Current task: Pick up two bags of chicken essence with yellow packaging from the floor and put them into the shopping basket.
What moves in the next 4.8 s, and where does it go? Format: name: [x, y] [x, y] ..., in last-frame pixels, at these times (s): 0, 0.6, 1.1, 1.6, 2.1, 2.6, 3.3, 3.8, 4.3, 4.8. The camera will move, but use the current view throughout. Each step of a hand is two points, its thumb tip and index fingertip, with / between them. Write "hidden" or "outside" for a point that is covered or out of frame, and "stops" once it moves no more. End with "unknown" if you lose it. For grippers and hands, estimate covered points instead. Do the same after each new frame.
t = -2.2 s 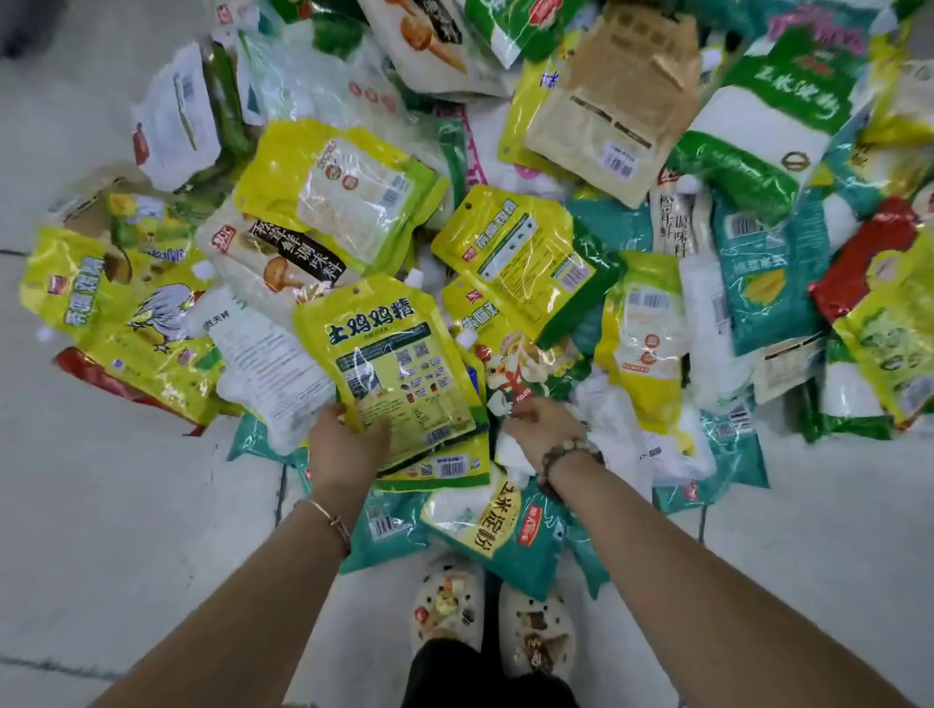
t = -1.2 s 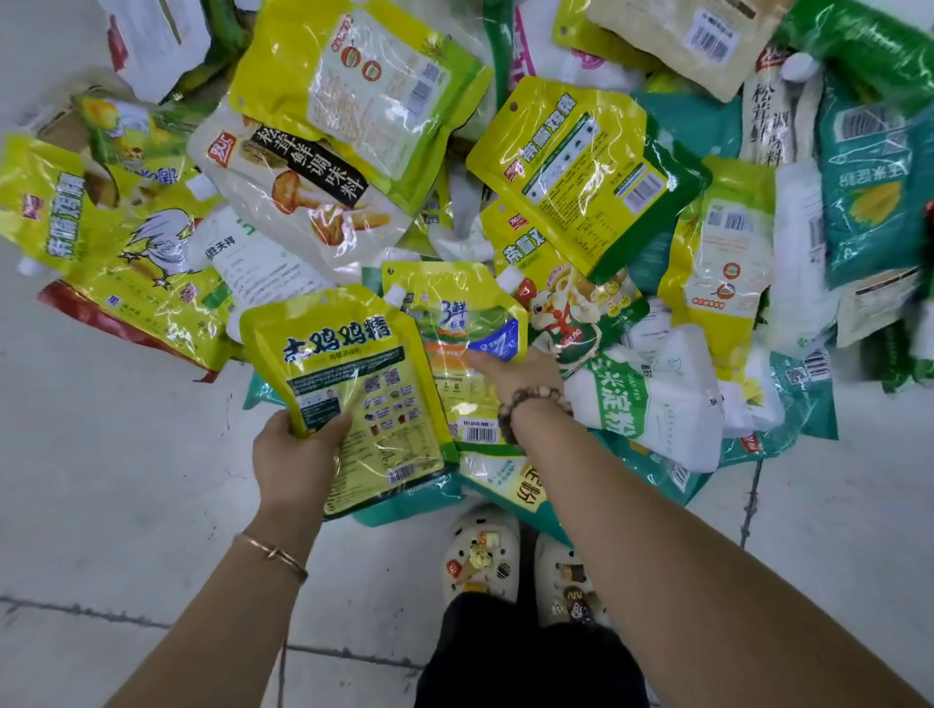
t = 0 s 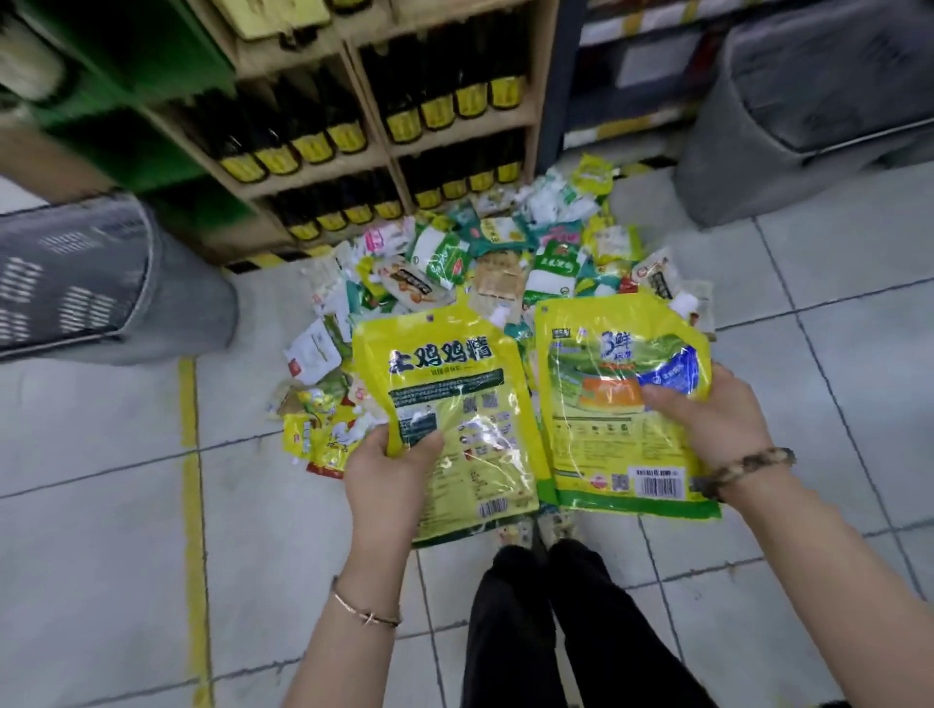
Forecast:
yellow chicken essence pouch with dark green label: [452, 418] [668, 429] outside outside outside outside outside [783, 89] [720, 157] [708, 177]
yellow chicken essence pouch with blue and orange label: [625, 403] outside outside outside outside outside outside [867, 57] [786, 138] [762, 159]
left hand: [445, 427]/[416, 425] [710, 454]/[595, 397] outside/[915, 346] outside outside outside outside [786, 84]/[775, 91] [722, 155]/[711, 160] [710, 176]/[700, 177]
right hand: [619, 382]/[654, 367] outside outside outside outside outside outside [870, 46]/[869, 49] [789, 129]/[788, 132] [765, 150]/[768, 152]

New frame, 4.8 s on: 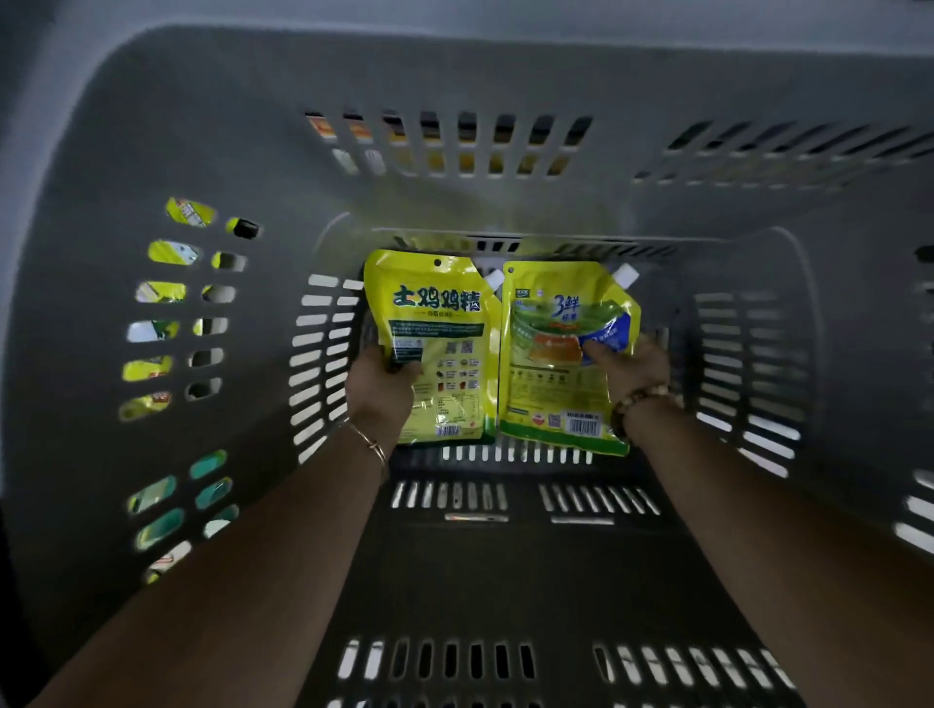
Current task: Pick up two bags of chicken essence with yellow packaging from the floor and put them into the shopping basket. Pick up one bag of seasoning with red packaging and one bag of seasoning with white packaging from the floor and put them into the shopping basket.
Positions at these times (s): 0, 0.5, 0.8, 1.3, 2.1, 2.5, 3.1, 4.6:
yellow chicken essence pouch with dark green label: [433, 346] [439, 345] [440, 341] [405, 341] stops
red and yellow seasoning bag: [139, 643] [139, 643] [139, 643] [139, 643] [139, 643] [139, 643] [156, 649] outside
white mushroom seasoning pouch: [211, 564] [211, 564] [211, 564] [211, 564] [211, 564] [211, 564] [211, 564] outside
left hand: [416, 363]/[405, 347] [441, 394]/[445, 328] [436, 404]/[457, 333] [458, 385]/[426, 312] outside outside [166, 688]/[135, 699] outside
right hand: [581, 339]/[595, 337] [554, 407]/[554, 331] [552, 407]/[526, 344] [551, 392]/[536, 309] outside outside [248, 608]/[278, 578] outside

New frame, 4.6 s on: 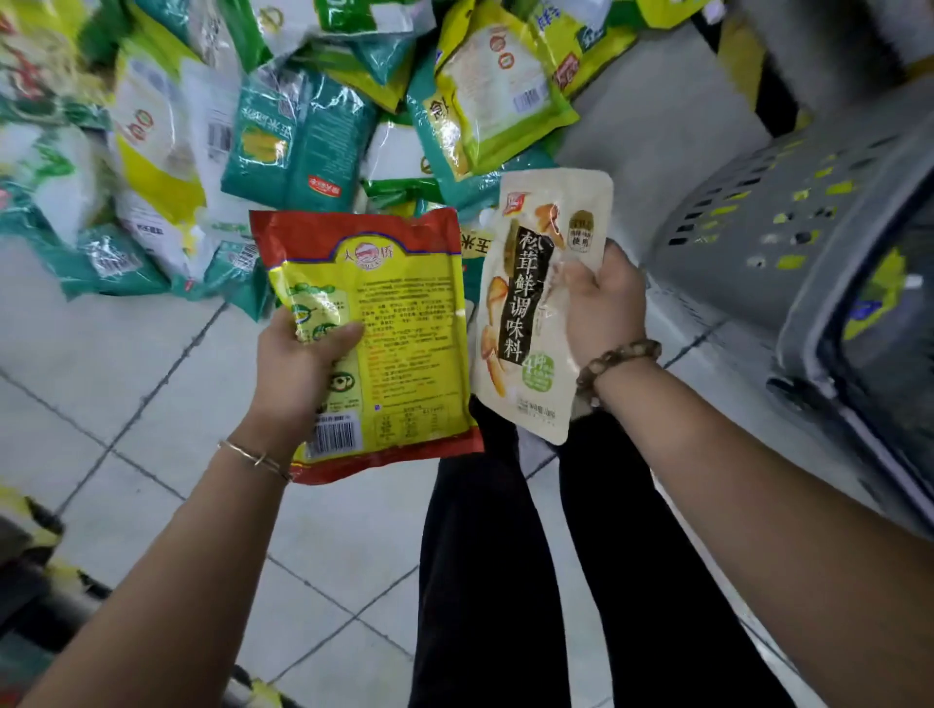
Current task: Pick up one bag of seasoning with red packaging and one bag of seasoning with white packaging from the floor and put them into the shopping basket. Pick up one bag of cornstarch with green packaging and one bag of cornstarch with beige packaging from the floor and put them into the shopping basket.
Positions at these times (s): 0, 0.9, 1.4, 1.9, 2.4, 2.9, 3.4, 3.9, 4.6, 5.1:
red and yellow seasoning bag: [374, 342] outside outside [828, 266] [804, 265] [821, 260] [849, 268] stops
white mushroom seasoning pouch: [537, 299] outside outside [883, 350] [869, 349] [852, 345] [867, 341] stops
left hand: [359, 330]/[346, 305] outside outside [858, 261]/[820, 226] [801, 261]/[781, 228] [750, 311]/[837, 268] [797, 311]/[844, 264] outside [578, 271]/[570, 206] [418, 296]/[394, 264]
right hand: [573, 254]/[559, 243] outside outside [932, 335]/[924, 331] [913, 364]/outside [804, 357]/[856, 317] [828, 358]/[872, 321] outside [734, 297]/[808, 219] [518, 262]/[519, 233]

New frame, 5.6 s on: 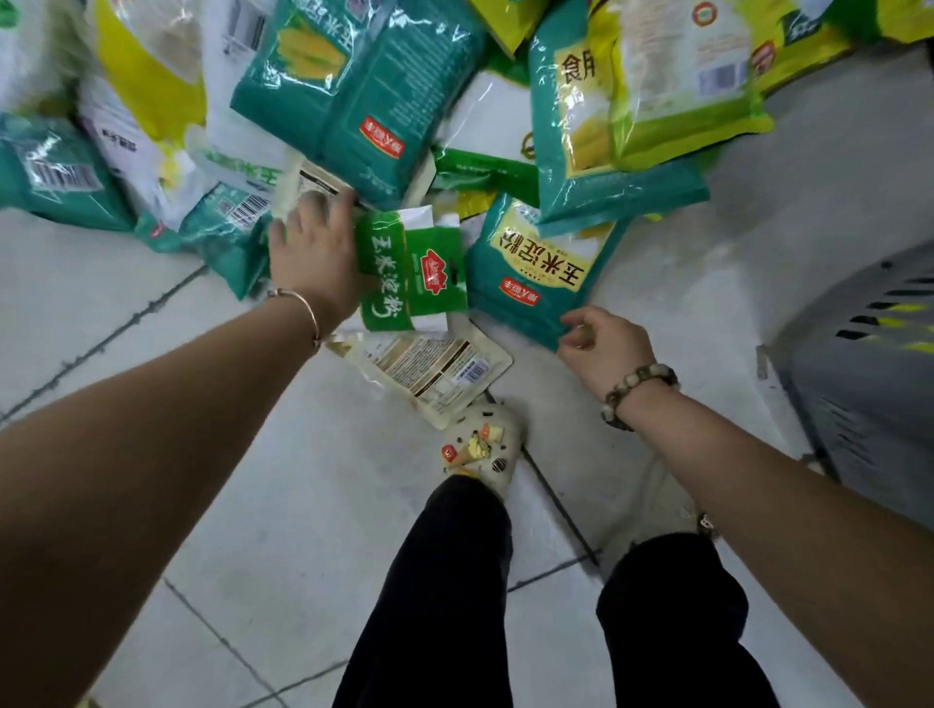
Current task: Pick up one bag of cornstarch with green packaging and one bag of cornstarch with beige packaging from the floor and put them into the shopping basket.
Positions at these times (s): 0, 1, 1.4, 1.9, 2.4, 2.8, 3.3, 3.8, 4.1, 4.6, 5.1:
green and white cornstarch bag: [387, 272] [320, 356] [305, 375] [330, 333] [711, 123] hidden hidden outside outside outside outside
beige spouted pouch: [426, 362] [414, 363] [414, 339] [578, 314] hidden hidden outside outside outside outside outside
left hand: [378, 282]/[344, 193] [263, 361]/[266, 371] [244, 386]/[251, 392] [256, 336]/[237, 388] unknown
right hand: [567, 338]/[561, 316] [424, 357]/[477, 317] [438, 346]/[454, 332] [598, 320]/[634, 294] unknown

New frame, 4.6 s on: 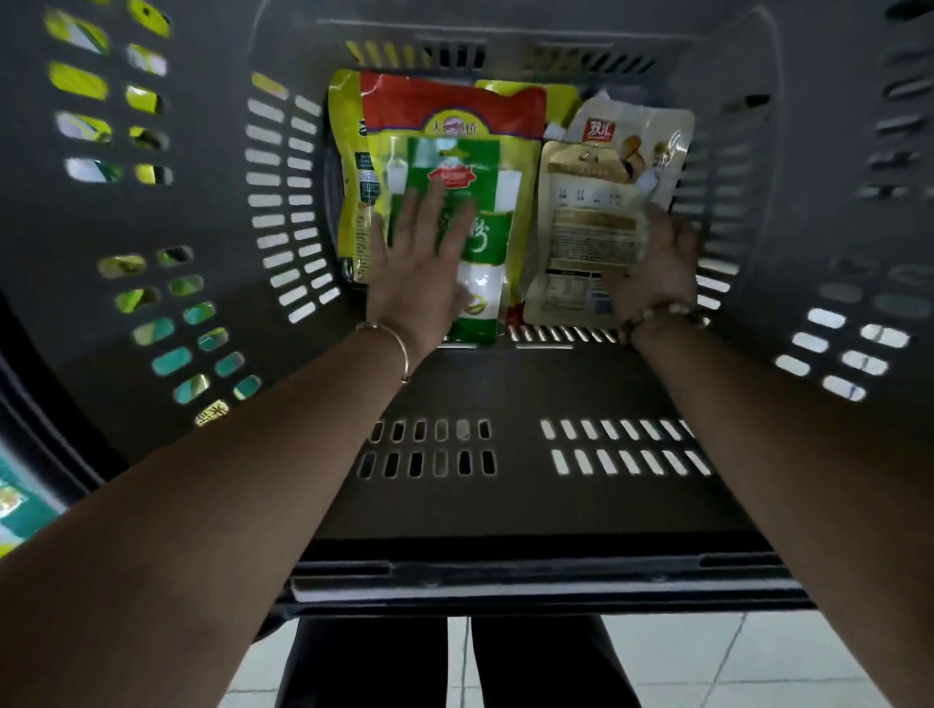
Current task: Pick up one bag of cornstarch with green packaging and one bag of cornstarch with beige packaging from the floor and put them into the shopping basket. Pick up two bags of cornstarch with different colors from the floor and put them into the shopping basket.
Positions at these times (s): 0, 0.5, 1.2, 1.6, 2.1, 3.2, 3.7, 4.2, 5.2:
yellow pouch with clear window: [69, 334] [69, 334] [69, 334] [69, 334] [69, 334] [58, 328] [71, 460] [53, 471] outside
teal edible cornstarch bag: [130, 359] [130, 359] [130, 359] [130, 359] [130, 359] [130, 359] [130, 359] [110, 324] outside
left hand: [468, 286]/[464, 190] [503, 293]/[501, 199] [468, 257]/[416, 188] [69, 332]/outside outside [64, 424]/[75, 406] [57, 451]/[79, 443] [57, 455]/[67, 458] outside
right hand: [601, 262]/[649, 199] [554, 278]/[557, 204] [535, 285]/[564, 185] [299, 341]/[310, 190] outside [80, 336]/[120, 329] [147, 460]/[157, 451] [106, 335]/[115, 272] outside

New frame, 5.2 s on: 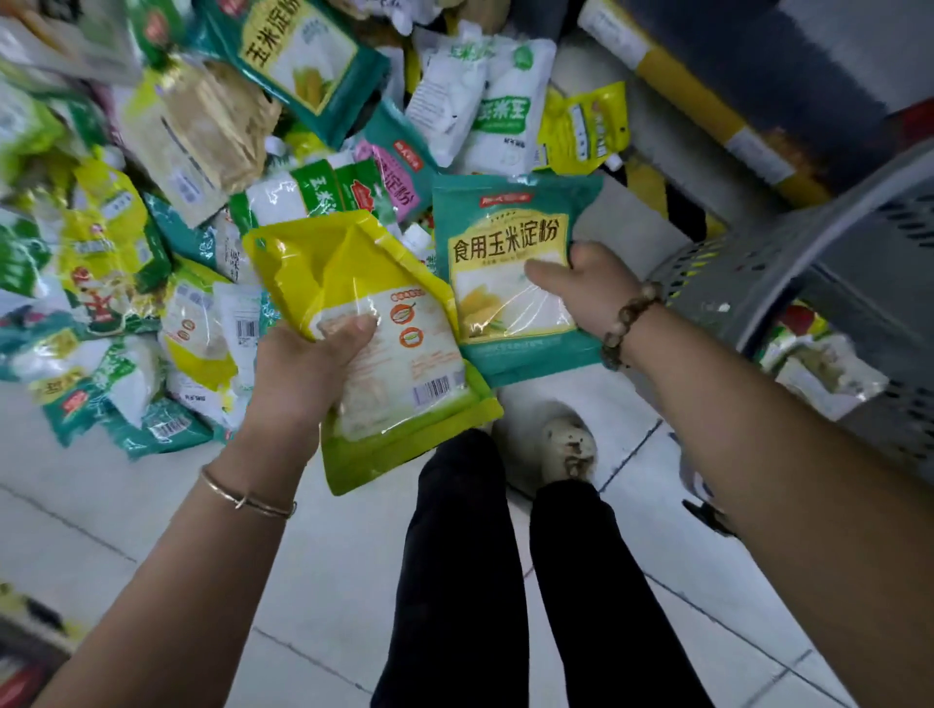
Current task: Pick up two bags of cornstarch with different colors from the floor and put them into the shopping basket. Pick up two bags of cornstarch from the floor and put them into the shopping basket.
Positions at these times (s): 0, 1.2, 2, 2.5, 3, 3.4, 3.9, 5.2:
yellow pouch with clear window: [376, 347] [817, 375] [738, 314] [726, 308] [738, 301] [738, 301] hidden hidden
teal edible cornstarch bag: [514, 274] [911, 438] [808, 370] [803, 365] [813, 377] [813, 377] [813, 377] hidden
teal cornstarch bag with yellow label: [436, 357] [436, 357] [436, 357] [436, 357] [436, 357] [436, 357] [436, 357] [455, 362]
left hand: [381, 318]/[367, 317] [824, 353]/[794, 322] [747, 353]/[770, 295] [740, 346]/[755, 293] [818, 358]/[801, 302] [719, 363]/[700, 285] [433, 377]/[409, 339] [454, 379]/[432, 337]
right hand: [524, 260]/[513, 261] outside/[929, 436] [775, 368]/[836, 347] [746, 370]/[805, 341] [832, 382]/[893, 339] [789, 375]/[841, 301] [512, 376]/[519, 335] [459, 355]/[454, 343]

